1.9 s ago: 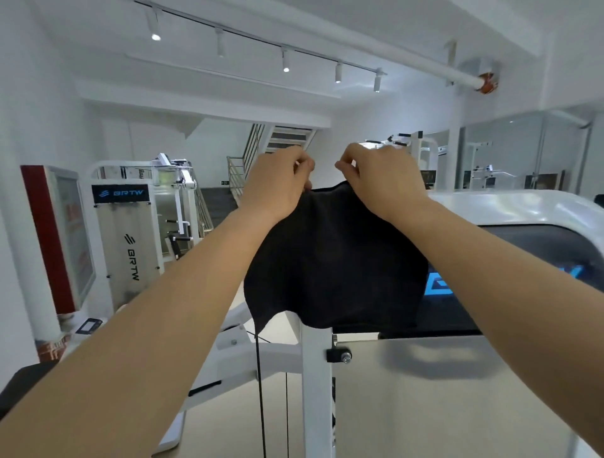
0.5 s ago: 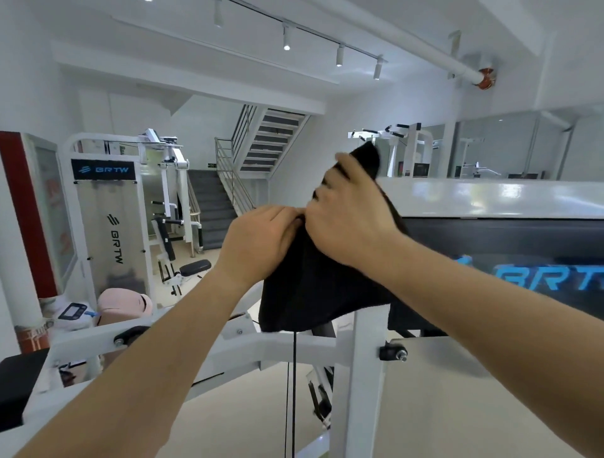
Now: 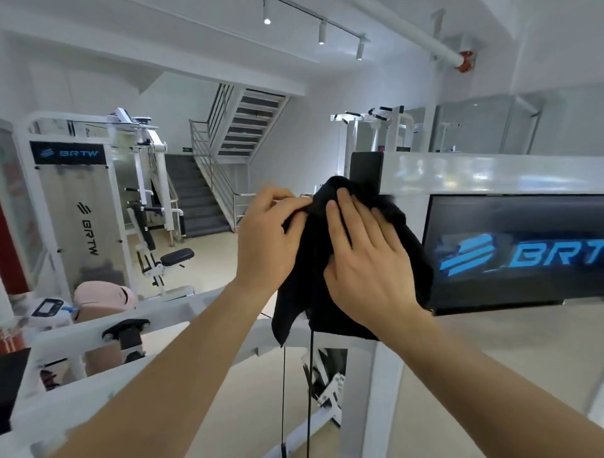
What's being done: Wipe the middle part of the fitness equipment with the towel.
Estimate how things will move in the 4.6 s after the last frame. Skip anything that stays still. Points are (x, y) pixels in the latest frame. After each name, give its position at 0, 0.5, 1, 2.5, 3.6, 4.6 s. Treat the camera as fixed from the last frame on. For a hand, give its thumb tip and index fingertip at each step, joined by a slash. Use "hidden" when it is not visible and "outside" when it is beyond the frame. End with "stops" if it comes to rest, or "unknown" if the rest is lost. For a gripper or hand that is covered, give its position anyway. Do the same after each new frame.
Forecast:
black towel: (326, 253) (370, 262) (373, 269) (395, 339) (385, 348) (393, 382)
left hand: (300, 210)/(306, 197) (353, 233)/(357, 210) (349, 260)/(356, 224) (379, 316)/(379, 304) (394, 312)/(366, 285) (383, 351)/(355, 329)
right hand: (337, 246)/(338, 203) (385, 282)/(411, 238) (389, 293)/(405, 246) (401, 313)/(382, 289) (462, 342)/(445, 321) (443, 456)/(428, 444)

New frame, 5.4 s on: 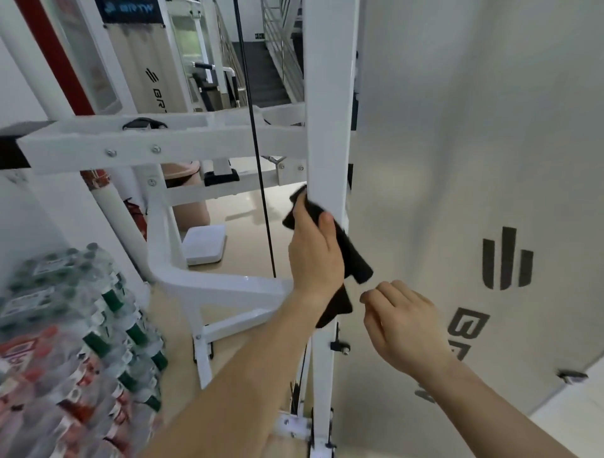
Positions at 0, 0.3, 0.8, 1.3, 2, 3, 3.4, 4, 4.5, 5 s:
black towel: (332, 253) (330, 272) (318, 283) (311, 309) (300, 335) (320, 350) (317, 346) (319, 376) (319, 397) (319, 406)
left hand: (321, 210)/(305, 191) (321, 230)/(302, 208) (340, 265)/(315, 237) (339, 302)/(324, 275) (314, 345)/(314, 329) (306, 323)/(310, 307) (321, 345)/(314, 323) (326, 376)/(311, 351) (326, 399)/(311, 373) (326, 404)/(309, 384)
right hand: (375, 304)/(370, 304) (360, 329)/(357, 330) (373, 359)/(371, 359) (371, 383)/(370, 382) (313, 361)/(307, 333) (361, 393)/(350, 374) (355, 403)/(347, 391) (349, 423)/(346, 421) (342, 447)/(340, 446) (332, 450)/(328, 443)

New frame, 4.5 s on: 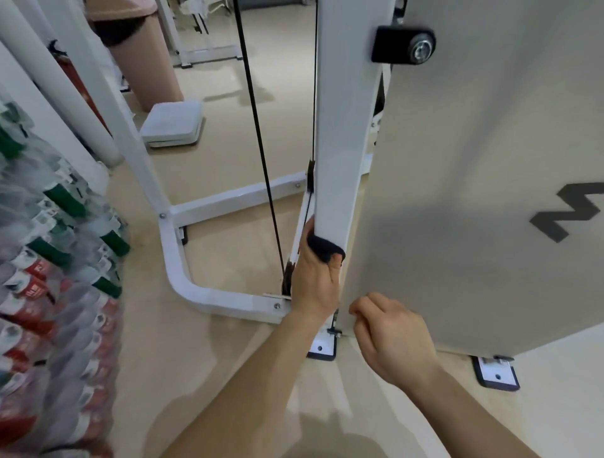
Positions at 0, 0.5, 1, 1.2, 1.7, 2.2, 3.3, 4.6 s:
black towel: (324, 249) (322, 272) (321, 288) (317, 310) (314, 327) (303, 347) (297, 346) hidden
left hand: (336, 249)/(310, 217) (333, 268)/(306, 244) (339, 280)/(306, 261) (334, 307)/(308, 285) (325, 326)/(306, 300) (305, 338)/(302, 337) (276, 352)/(281, 350) unknown
right hand: (362, 319)/(358, 320) (339, 330)/(333, 323) (326, 363)/(329, 368) (324, 359)/(331, 372) (339, 352)/(338, 356) (312, 347)/(302, 347) (310, 333)/(317, 338) unknown

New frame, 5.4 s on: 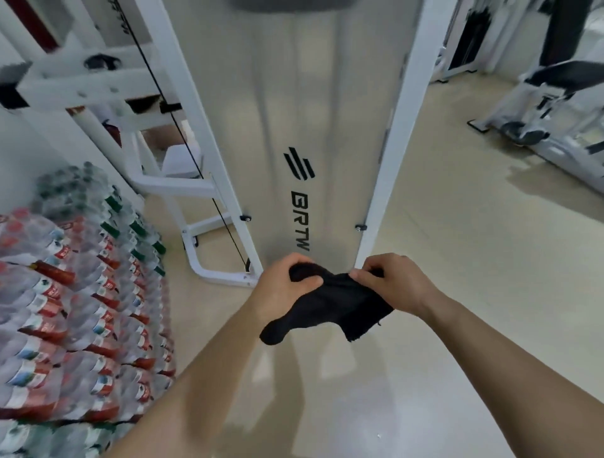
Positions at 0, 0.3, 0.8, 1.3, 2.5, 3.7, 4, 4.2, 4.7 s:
black towel: (330, 302) (424, 251) (450, 141) outside outside outside outside outside outside
left hand: (318, 277)/(317, 268) (383, 226)/(382, 226) (399, 100)/(402, 107) outside outside outside outside outside outside
right hand: (350, 273)/(368, 289) (443, 220)/(450, 229) (487, 89)/(503, 103) outside outside outside outside outside outside

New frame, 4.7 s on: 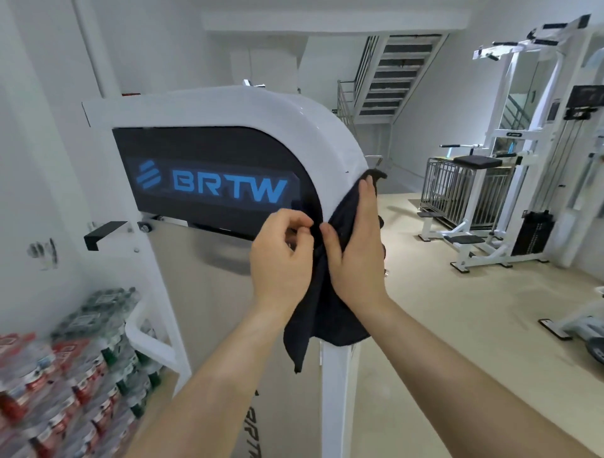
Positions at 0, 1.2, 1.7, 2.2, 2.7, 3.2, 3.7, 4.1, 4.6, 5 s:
black towel: (330, 279) (337, 371) (335, 420) outside outside outside outside outside outside outside
left hand: (304, 228)/(314, 223) (325, 381)/(316, 363) (322, 402)/(322, 404) (322, 453)/(322, 452) outside outside outside outside outside outside
right hand: (326, 219)/(362, 178) (330, 320)/(365, 293) (332, 376)/(360, 348) (326, 428)/(354, 403) (323, 455)/(352, 432) outside/(350, 452) outside outside outside outside

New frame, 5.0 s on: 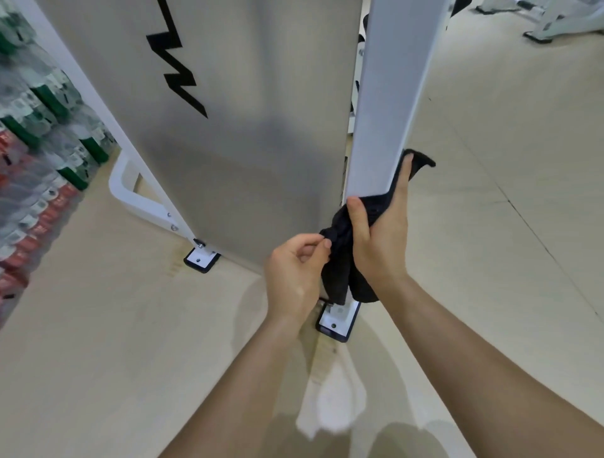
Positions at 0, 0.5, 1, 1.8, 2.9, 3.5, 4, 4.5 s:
black towel: (359, 231) (352, 271) (348, 292) (339, 316) (340, 322) (343, 327) (350, 332) (333, 451)
left hand: (326, 241)/(330, 241) (332, 272)/(333, 273) (330, 290)/(333, 292) (328, 301)/(328, 300) (321, 329)/(317, 313) (329, 312)/(328, 310) (335, 316)/(333, 312) (317, 438)/(315, 424)
right hand: (351, 193)/(411, 155) (341, 254)/(383, 224) (338, 275)/(375, 246) (337, 299)/(362, 278) (336, 311)/(355, 293) (356, 320)/(353, 311) (360, 321)/(352, 318) (348, 441)/(333, 429)

